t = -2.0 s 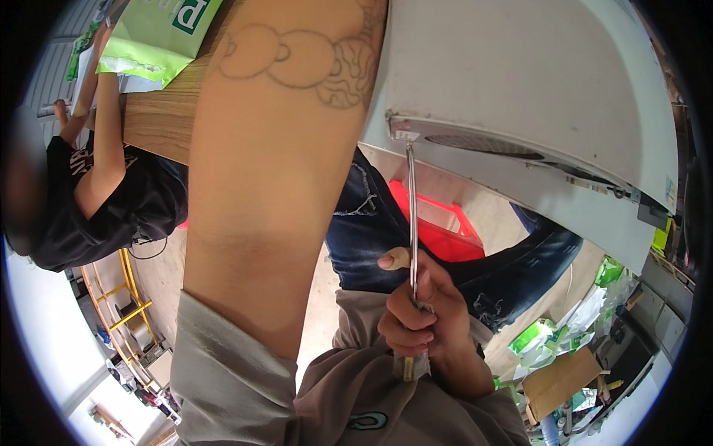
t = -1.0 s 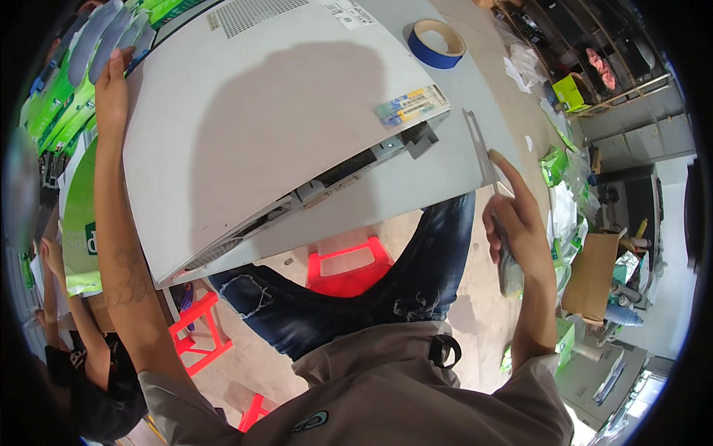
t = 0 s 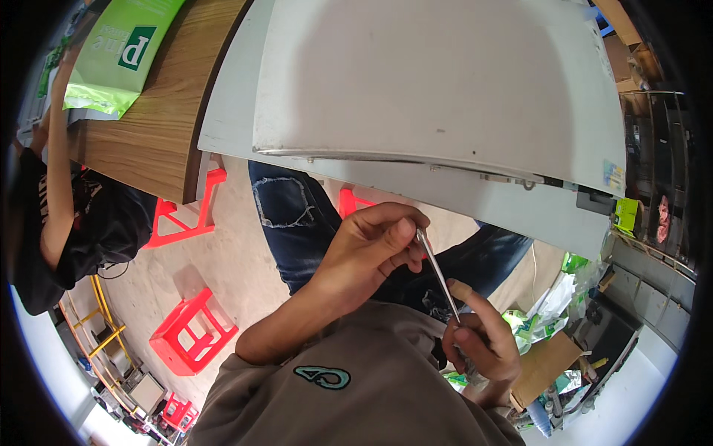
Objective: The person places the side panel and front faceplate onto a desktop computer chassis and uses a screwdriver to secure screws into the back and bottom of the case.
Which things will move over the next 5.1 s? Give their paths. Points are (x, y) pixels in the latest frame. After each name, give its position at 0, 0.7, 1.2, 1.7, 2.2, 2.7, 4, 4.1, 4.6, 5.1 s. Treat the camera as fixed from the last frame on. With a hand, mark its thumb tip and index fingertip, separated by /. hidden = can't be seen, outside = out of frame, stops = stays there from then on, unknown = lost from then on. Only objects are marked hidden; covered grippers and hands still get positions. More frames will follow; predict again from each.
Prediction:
screwdriver with plastic-wrapped handle: (452, 307) (397, 292) (276, 300) (280, 276) (355, 267) (420, 304) (422, 283) (418, 281) (412, 283) (410, 286)
small metal screw: (419, 230) hidden hidden hidden hidden hidden (426, 161) stops
left hand: (401, 216)/(423, 226) (309, 225)/(329, 209) (175, 267)/(195, 257) (193, 236)/(204, 233) (262, 220)/(280, 204) (411, 208)/(436, 199) (423, 222)/(442, 211) (426, 234)/(445, 224) (433, 238)/(439, 230) (434, 250)/(441, 237)
right hand: (458, 335)/(449, 285) (415, 304)/(409, 241) (288, 313)/(260, 262) (322, 297)/(290, 264) (397, 315)/(400, 268) (409, 360)/(422, 319) (415, 345)/(424, 296) (418, 348)/(415, 298) (413, 347)/(397, 296) (407, 336)/(399, 288)

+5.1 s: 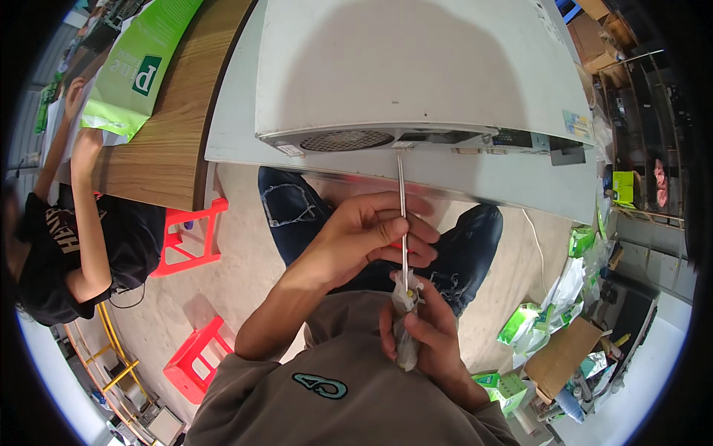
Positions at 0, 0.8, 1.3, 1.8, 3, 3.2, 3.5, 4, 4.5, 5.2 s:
screwdriver with plastic-wrapped handle: (404, 265) (399, 259) (408, 263) (407, 265) (405, 263) (406, 265) (390, 268) (413, 264) (416, 259) (410, 253)
left hand: (417, 223)/(425, 215) (412, 216)/(415, 209) (415, 226)/(426, 215) (407, 219)/(415, 203) (412, 218)/(407, 211) (414, 214)/(421, 211) (410, 223)/(404, 223) (415, 223)/(418, 215) (422, 226)/(426, 221) (424, 224)/(409, 210)
right hand: (409, 316)/(397, 273) (397, 320)/(398, 271) (407, 316)/(400, 270) (406, 319)/(400, 271) (406, 331)/(406, 281) (428, 304)/(385, 286) (404, 332)/(397, 288) (440, 308)/(389, 286) (434, 318)/(397, 285) (422, 319)/(411, 280)

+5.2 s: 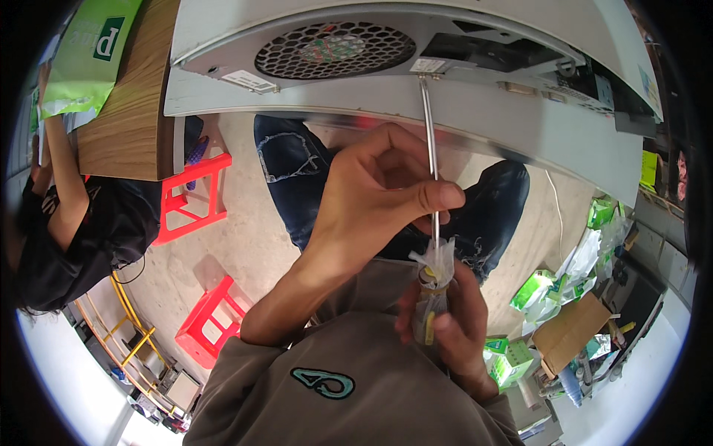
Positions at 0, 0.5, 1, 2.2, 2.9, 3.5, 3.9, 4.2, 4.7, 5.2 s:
screwdriver with plastic-wrapped handle: (436, 223) (451, 240) (484, 272) (562, 244) (511, 234) (513, 227) (511, 223) (497, 213) (535, 230) (526, 216)
small metal screw: (422, 77) (439, 113) hidden (584, 139) (477, 60) (528, 92) (521, 67) (488, 41) (571, 97) (540, 75)
left hand: (458, 186)/(437, 165) (446, 186)/(450, 167) (495, 155)/(499, 169) (593, 221)/(579, 219) (537, 227)/(537, 197) (442, 169)/(394, 72) (401, 51)/outside (402, 61)/(396, 4) (535, 45)/outside (590, 52)/outside
right hand: (444, 310)/(433, 254) (439, 314)/(448, 262) (465, 330)/(466, 284) (533, 304)/(536, 263) (496, 317)/(495, 261) (474, 327)/(482, 270) (493, 313)/(486, 262) (477, 315)/(479, 260) (502, 313)/(501, 260) (508, 301)/(508, 246)

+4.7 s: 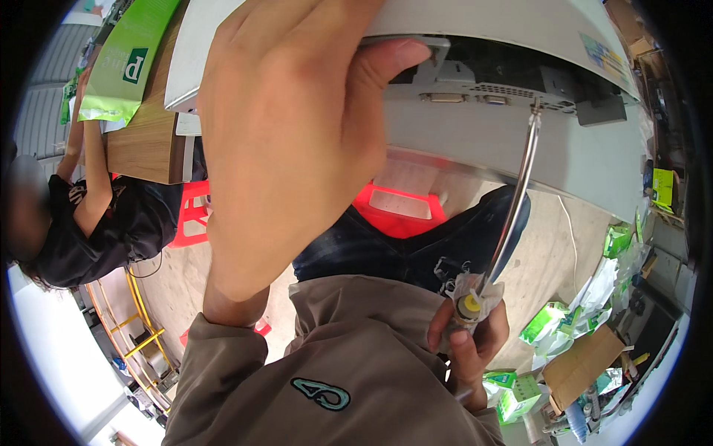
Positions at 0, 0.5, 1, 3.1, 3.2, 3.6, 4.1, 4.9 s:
screwdriver with plastic-wrapped handle: (501, 250) (489, 234) (433, 244) (383, 231) (387, 226) (386, 232) (383, 241) (388, 242)
small metal screw: (537, 104) (501, 86) (402, 103) (353, 86) (364, 86) (369, 101) hidden hidden
left hand: (404, 51)/outside (458, 33)/outside (371, 56)/(351, 6) unknown
right hand: (457, 334)/(463, 281) (462, 322)/(468, 265) (431, 322)/(439, 271) (406, 301)/(410, 261) (401, 304)/(419, 267) (394, 335)/(413, 295) (348, 338)/(405, 313) (351, 342)/(401, 319)

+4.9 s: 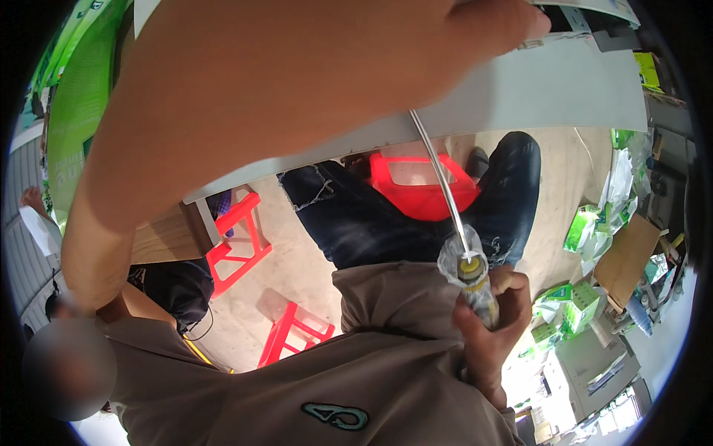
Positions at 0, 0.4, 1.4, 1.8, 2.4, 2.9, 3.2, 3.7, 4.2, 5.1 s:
screwdriver with plastic-wrapped handle: (457, 220) (462, 221) (468, 213) (482, 215) (472, 211) (467, 217) (476, 218) (469, 210) (458, 223) (458, 230)
small metal screw: hidden hidden hidden hidden hidden (415, 97) (413, 96) (407, 90) (401, 86) (401, 86)
right hand: (461, 327)/(492, 286) (507, 280)/(458, 272) (515, 302)/(496, 279) (523, 308)/(524, 270) (516, 321)/(520, 271) (506, 314)/(518, 274) (497, 310)/(520, 274) (518, 279)/(494, 262) (509, 291)/(473, 253) (478, 304)/(451, 262)

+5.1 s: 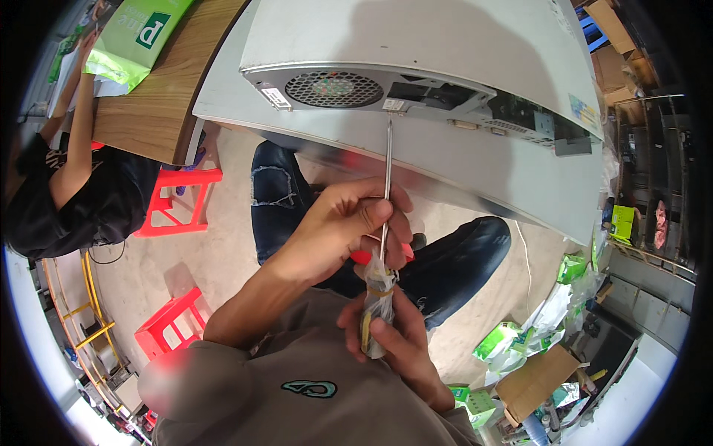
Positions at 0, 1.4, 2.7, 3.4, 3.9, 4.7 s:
screwdriver with plastic-wrapped handle: (383, 242) (400, 234) (381, 211) (382, 208) (382, 213) (383, 227)
left hand: (398, 205)/(408, 207) (416, 204)/(414, 206) (381, 175)/(405, 188) (385, 166)/(409, 179) (385, 165)/(404, 178) (384, 165)/(403, 178)
right hand: (377, 320)/(366, 278) (433, 119)/(484, 90) (432, 136)/(483, 107) (438, 133)/(449, 100) (450, 125)/(466, 106) (457, 98)/(540, 54)

